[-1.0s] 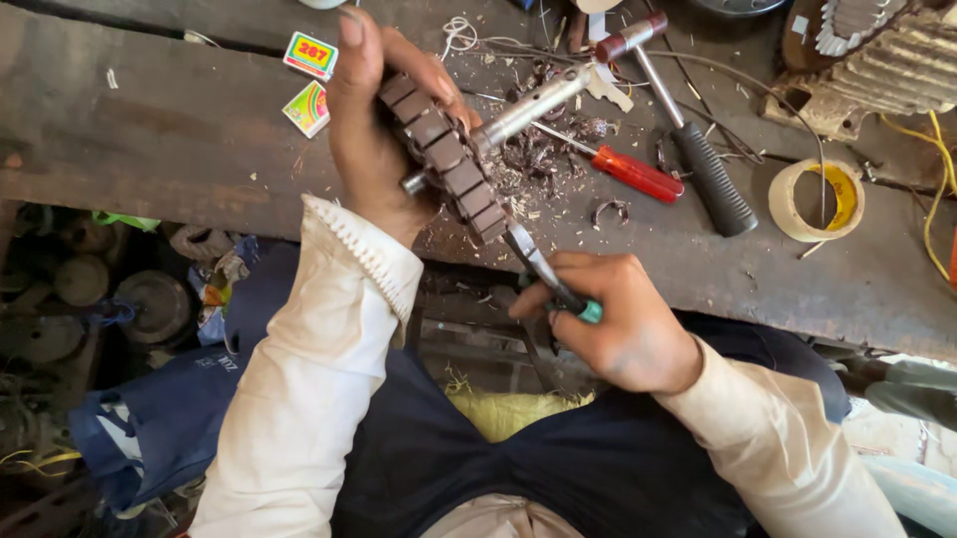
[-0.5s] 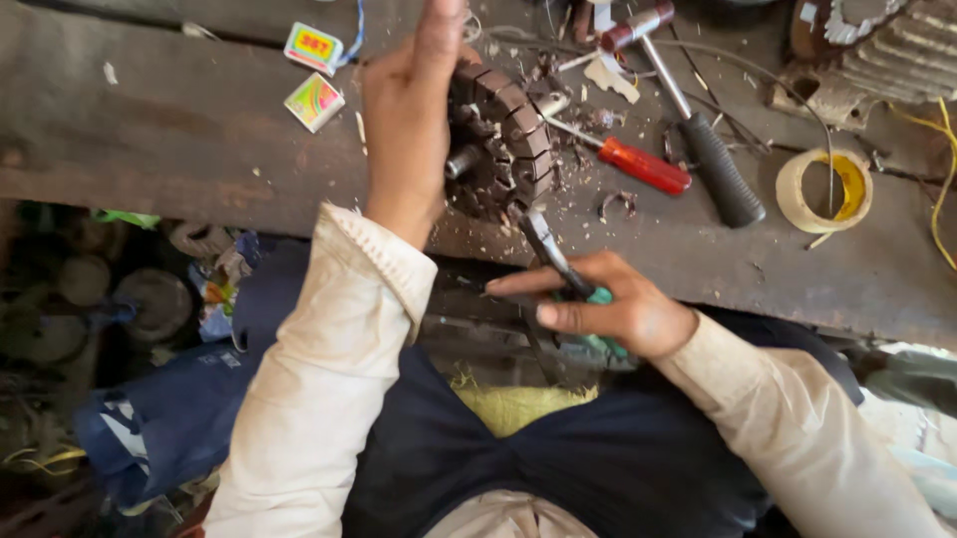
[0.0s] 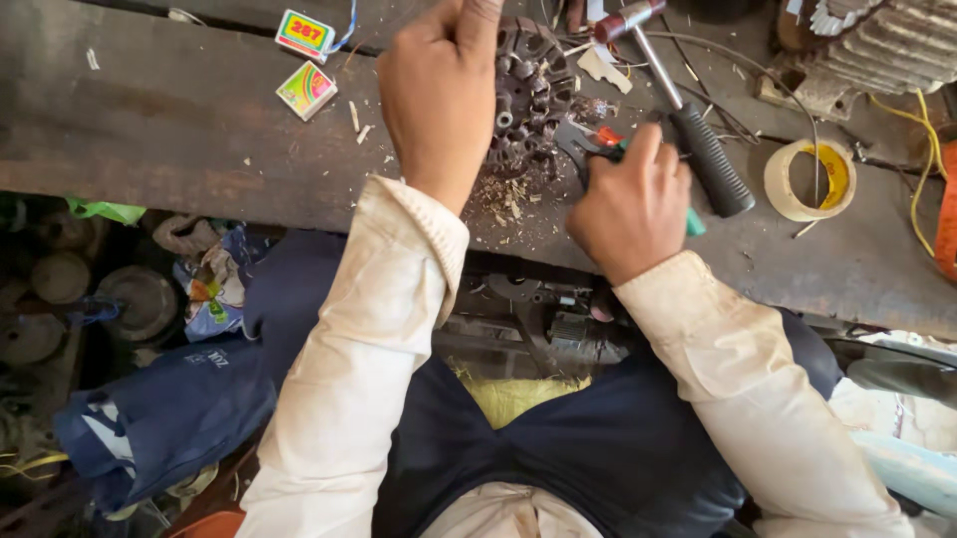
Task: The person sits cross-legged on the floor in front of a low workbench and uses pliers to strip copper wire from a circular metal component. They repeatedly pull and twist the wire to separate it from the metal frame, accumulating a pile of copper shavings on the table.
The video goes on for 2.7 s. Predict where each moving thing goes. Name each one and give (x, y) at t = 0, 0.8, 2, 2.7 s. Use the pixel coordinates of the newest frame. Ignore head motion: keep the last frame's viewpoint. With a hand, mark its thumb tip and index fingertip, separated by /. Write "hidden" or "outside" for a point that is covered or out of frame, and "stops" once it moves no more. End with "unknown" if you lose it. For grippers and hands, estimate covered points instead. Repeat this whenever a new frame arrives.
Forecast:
round slotted metal stator with shaft: (520, 102) (389, 87) (400, 71) (480, 124)
green-handled pliers: (613, 167) (599, 174) (639, 197) (708, 130)
left hand: outside/(479, 62) (236, 15)/(303, 24) (284, 4)/(332, 14) (507, 161)/(479, 158)
right hand: (593, 188)/(600, 182) (593, 225)/(567, 195) (641, 228)/(621, 204) (665, 189)/(667, 155)

